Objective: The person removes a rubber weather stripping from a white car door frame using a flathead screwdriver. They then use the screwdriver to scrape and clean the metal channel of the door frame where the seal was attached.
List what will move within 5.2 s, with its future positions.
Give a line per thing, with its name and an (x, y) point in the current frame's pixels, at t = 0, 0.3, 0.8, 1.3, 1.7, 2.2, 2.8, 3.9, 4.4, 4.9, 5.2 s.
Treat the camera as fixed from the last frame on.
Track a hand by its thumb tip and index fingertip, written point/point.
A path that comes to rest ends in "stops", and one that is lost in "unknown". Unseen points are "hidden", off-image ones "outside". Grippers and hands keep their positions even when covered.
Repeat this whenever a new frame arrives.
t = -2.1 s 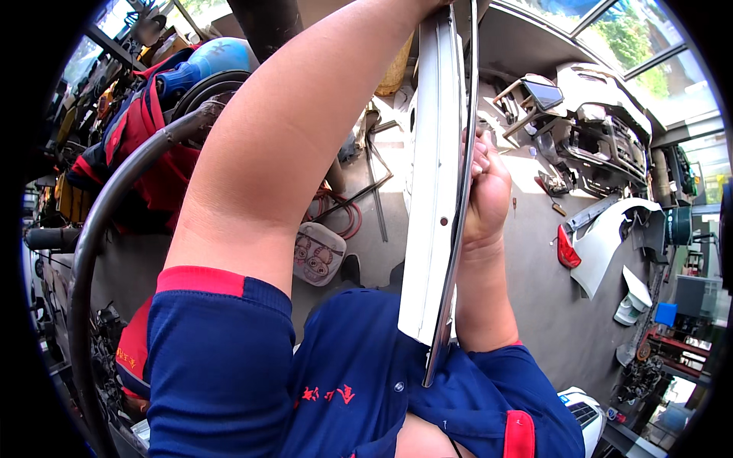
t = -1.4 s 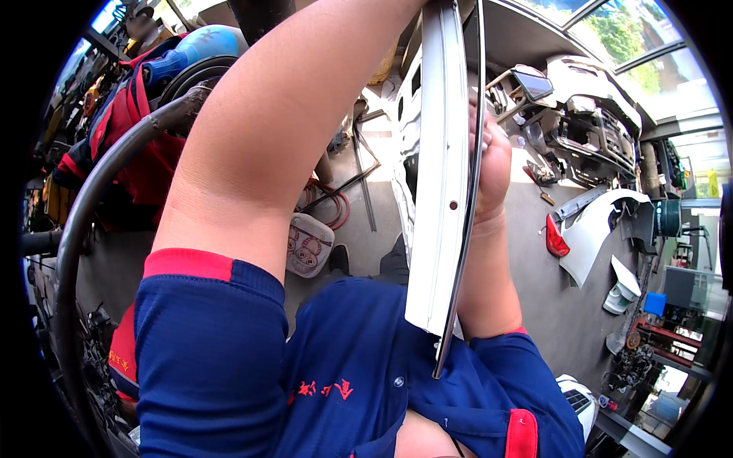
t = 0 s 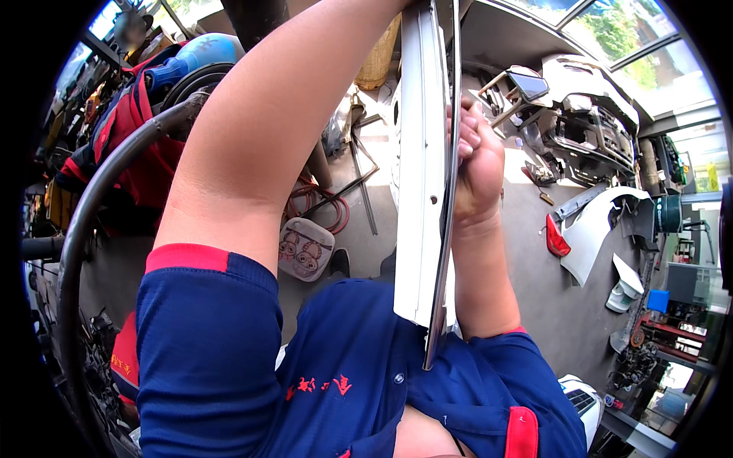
long chrome and black trim strip: (451, 172) (435, 178) (400, 154) (360, 134) (382, 146) (422, 159) (451, 157) (476, 148) (481, 148) (480, 163) (461, 163)
black-handled putty knife scraper: hidden (448, 164) (422, 173) (398, 155) (411, 166) (434, 183) hidden hidden hidden hidden hidden
white car door with black pillar: (419, 183) (405, 184) (383, 177) (475, 176) (474, 168) (395, 177) (414, 176) (422, 181) (425, 183) (425, 186) (418, 177)
left hand: outside outside outside outside outside outside/(457, 1) outside outside outside outside outside
right hand: (480, 102)/(473, 104) (476, 98)/(467, 102) (466, 105)/(458, 111) (451, 99)/(444, 104) (456, 103)/(448, 109) (462, 124)/(456, 128) (455, 121)/(450, 126) (469, 125)/(460, 133) (475, 129)/(467, 136) (473, 122)/(465, 131) (486, 129)/(478, 127)

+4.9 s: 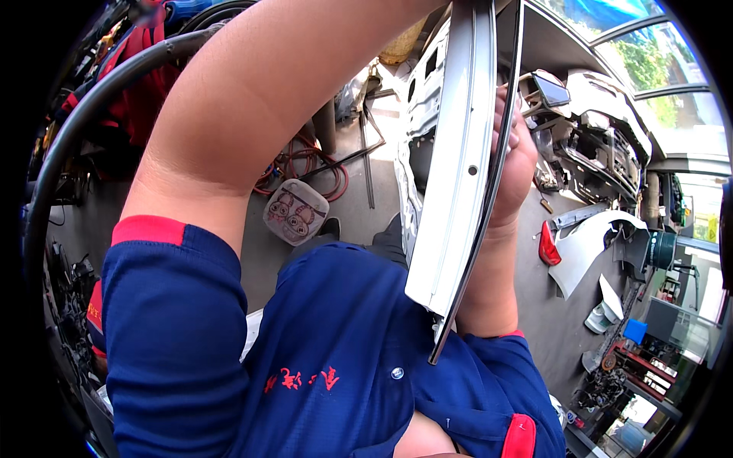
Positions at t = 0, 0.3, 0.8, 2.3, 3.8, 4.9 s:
long chrome and black trim strip: (502, 149) (482, 146) (407, 94) (284, 70) (262, 62) (306, 138)
black-handled putty knife scraper: hidden hidden (448, 138) (454, 188) (342, 258) (384, 292)
white car door with black pillar: (444, 160) (437, 148) (475, 95) (417, 243) (426, 166) (422, 215)
left hand: outside outside outside outside outside (446, 48)/(453, 94)
right hand: (508, 104)/(501, 110) (520, 115)/(513, 110) (499, 112)/(489, 88) (478, 112)/(472, 123) (333, 294)/(315, 251) (364, 297)/(365, 265)

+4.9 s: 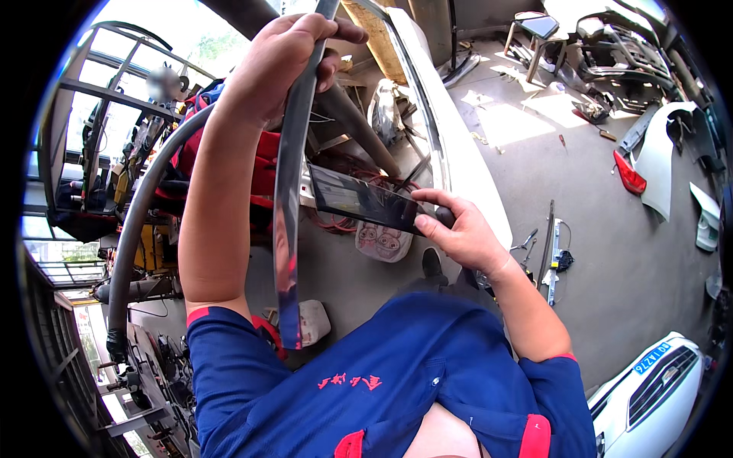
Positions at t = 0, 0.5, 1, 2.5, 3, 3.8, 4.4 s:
long chrome and black trim strip: (302, 92) (507, 113) (616, 190) (683, 283) (705, 346) (646, 435) (640, 446)
black-handled putty knife scraper: (440, 215) (542, 273) (573, 303) (586, 389) (601, 422) (615, 425) (604, 430)
white car door with black pillar: (458, 155) (480, 164) stops
left hand: (326, 21)/(359, 36) (541, 56)/(532, 72) (634, 159)/(624, 161) (667, 316)/(670, 321) (659, 342)/(639, 351) (613, 397)/(614, 390) (608, 390)/(605, 386)
right hand: (421, 221)/(415, 199) (535, 233)/(523, 220) (561, 288)/(560, 275) (588, 378)/(592, 377) (617, 406)/(613, 404) (630, 417)/(639, 401) (625, 419)/(631, 402)

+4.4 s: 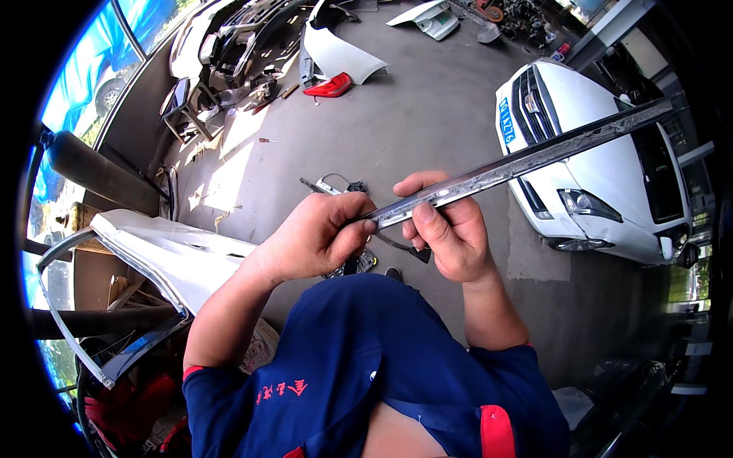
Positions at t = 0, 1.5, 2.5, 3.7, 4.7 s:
long chrome and black trim strip: (521, 164) (474, 208) (470, 200) (462, 184) (460, 167)
black-handled putty knife scraper: (426, 246) (416, 236) (411, 234) (412, 230) (435, 222)
left hand: (369, 229)/(368, 230) (357, 230)/(363, 230) (354, 223)/(369, 232) (356, 231)/(376, 236) (347, 234)/(371, 215)
right hand: (420, 207)/(401, 192) (386, 224)/(384, 219) (382, 220)/(377, 212) (382, 216)/(377, 209) (410, 196)/(404, 191)

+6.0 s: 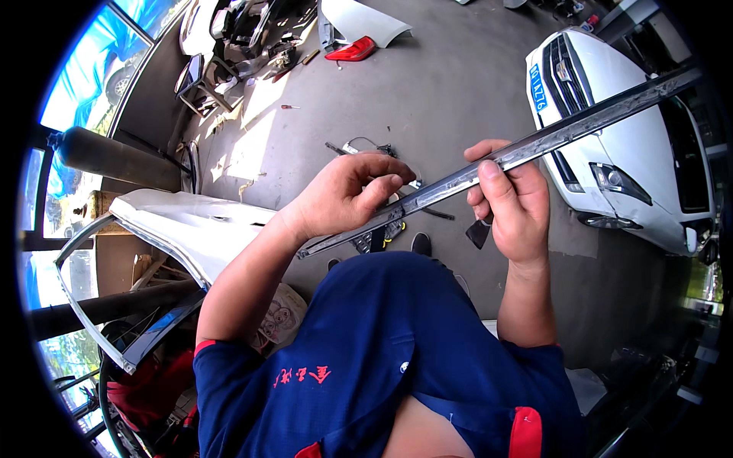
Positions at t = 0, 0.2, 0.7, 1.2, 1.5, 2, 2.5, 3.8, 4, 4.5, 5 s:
long chrome and black trim strip: (504, 160) (508, 161) (490, 139) (485, 128) (493, 139) (516, 138) (490, 140) (465, 222) (481, 214) (529, 166) (528, 87)
black-handled putty knife scraper: (486, 222) (481, 223) (468, 212) (463, 216) (469, 226) (472, 226) (466, 218) (461, 270) (474, 262) (526, 212) (537, 125)
left hand: (386, 176)/(404, 169) (393, 213)/(408, 208) (373, 217)/(394, 197) (378, 224)/(385, 198) (381, 222)/(384, 210) (380, 212)/(393, 198) (389, 207)/(395, 193) (425, 260)/(429, 253) (442, 251)/(447, 242) (492, 204)/(500, 193) (505, 120)/(507, 114)
right hand: (490, 160)/(471, 154) (481, 168)/(467, 160) (466, 148)/(448, 146) (459, 138)/(438, 140) (465, 145)/(447, 147) (471, 145)/(458, 151) (465, 138)/(452, 149) (449, 229)/(445, 241) (466, 221)/(461, 232) (517, 167)/(512, 178) (515, 94)/(515, 104)

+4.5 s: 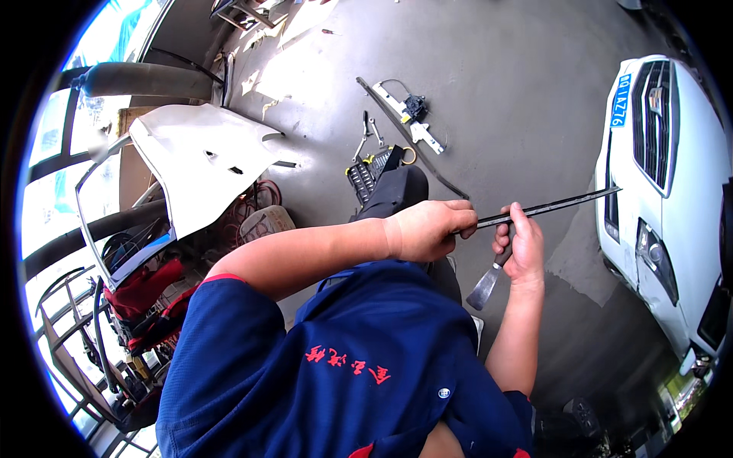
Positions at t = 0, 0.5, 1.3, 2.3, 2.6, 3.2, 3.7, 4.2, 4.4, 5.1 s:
long chrome and black trim strip: (530, 211) (588, 99) outside outside outside outside outside outside outside outside
black-handled putty knife scraper: (498, 263) (576, 157) (535, 4) outside outside outside outside outside outside outside
left hand: (447, 240)/(462, 233) (528, 132)/(533, 125) (509, 22)/(507, 11) outside outside outside outside outside outside outside
right hand: (517, 202)/(506, 210) (566, 100)/(560, 113) outside outside outside outside outside outside outside outside

